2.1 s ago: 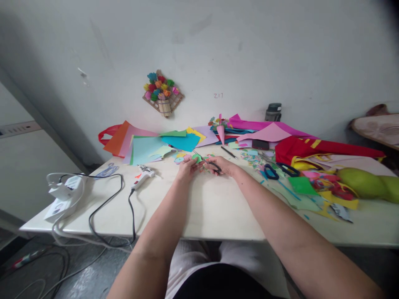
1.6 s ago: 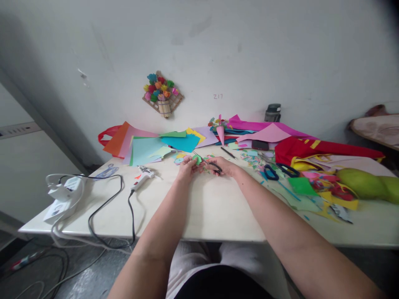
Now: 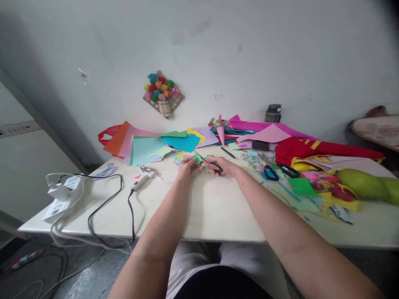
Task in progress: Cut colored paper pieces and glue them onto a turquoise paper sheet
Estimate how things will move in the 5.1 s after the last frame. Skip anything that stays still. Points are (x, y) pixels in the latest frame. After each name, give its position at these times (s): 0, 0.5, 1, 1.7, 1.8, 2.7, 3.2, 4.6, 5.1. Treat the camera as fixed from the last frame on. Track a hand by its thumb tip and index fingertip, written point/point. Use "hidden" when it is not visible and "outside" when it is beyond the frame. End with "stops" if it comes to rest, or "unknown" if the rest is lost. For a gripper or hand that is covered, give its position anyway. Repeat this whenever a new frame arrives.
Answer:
black-handled scissors: (209, 164) (211, 160) (213, 155) (212, 154) (213, 153) (213, 155) (209, 162) stops
left hand: (199, 158)/(194, 160) (200, 158)/(196, 160) (206, 162)/(202, 163) (201, 159)/(197, 160) (202, 160)/(198, 160) (201, 159)/(196, 161) (195, 158)/(192, 159) (195, 158)/(195, 158) (195, 158)/(195, 157)
right hand: (204, 167)/(207, 168) (206, 166)/(208, 164) (209, 163)/(209, 156) (208, 161)/(209, 156) (209, 160)/(211, 154) (206, 162)/(210, 158) (204, 163)/(207, 167) (202, 166)/(206, 167) (203, 167)/(206, 168)

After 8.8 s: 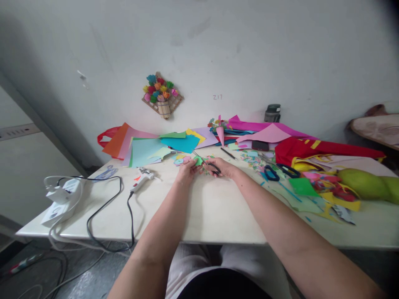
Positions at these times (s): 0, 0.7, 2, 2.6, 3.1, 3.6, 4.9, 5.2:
black-handled scissors: (208, 164) (208, 164) (208, 163) (207, 163) (207, 164) (207, 164) (212, 155) (210, 157)
left hand: (198, 160)/(196, 160) (197, 159)/(193, 160) (198, 159)/(196, 159) (198, 159)/(196, 159) (198, 159)/(196, 159) (198, 159)/(196, 159) (205, 164)/(201, 165) (203, 160)/(198, 161)
right hand: (203, 165)/(206, 169) (203, 166)/(205, 168) (203, 167)/(206, 169) (202, 167)/(206, 168) (202, 166)/(206, 168) (202, 167)/(205, 168) (209, 162)/(209, 156) (205, 165)/(207, 159)

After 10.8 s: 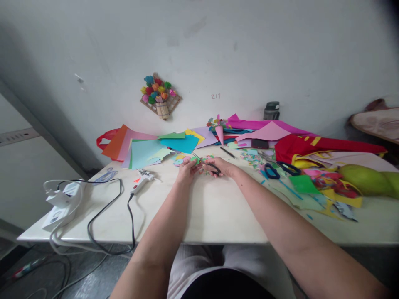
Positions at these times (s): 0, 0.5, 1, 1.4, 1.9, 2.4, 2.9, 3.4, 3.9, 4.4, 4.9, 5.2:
black-handled scissors: (208, 164) (208, 164) (209, 164) (209, 164) (209, 164) (209, 164) (209, 164) (212, 156) (212, 154) (212, 155) (211, 160) (211, 162)
small green paper piece: (195, 159) (196, 160) (198, 161) (199, 161) (199, 162) (201, 161) (199, 161) (202, 161) (204, 163) (203, 160) (198, 158) (197, 157)
right hand: (202, 167)/(206, 170) (202, 167)/(206, 169) (203, 168)/(205, 170) (203, 166)/(206, 169) (203, 168)/(205, 169) (203, 169)/(206, 169) (203, 168)/(205, 168) (205, 165)/(209, 159) (209, 161)/(209, 155) (207, 162)/(208, 156) (205, 164)/(208, 166) (205, 166)/(208, 168)

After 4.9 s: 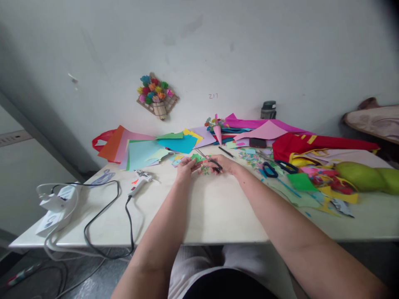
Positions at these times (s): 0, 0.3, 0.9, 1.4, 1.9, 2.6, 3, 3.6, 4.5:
black-handled scissors: (209, 160) (209, 162) (212, 152) (214, 151) (214, 152) (214, 151) (210, 154) (211, 155) (209, 162)
left hand: (198, 159)/(193, 162) (197, 159)/(192, 162) (199, 159)/(198, 161) (201, 159)/(201, 156) (199, 161)/(197, 153) (202, 161)/(202, 154) (198, 158)/(200, 160) (201, 161)/(196, 163) (197, 160)/(193, 160)
right hand: (204, 164)/(207, 166) (204, 166)/(207, 168) (207, 156)/(209, 156) (208, 156)/(210, 154) (208, 157)/(210, 153) (208, 157)/(210, 152) (207, 161)/(207, 155) (207, 162)/(208, 160) (205, 168)/(208, 169)

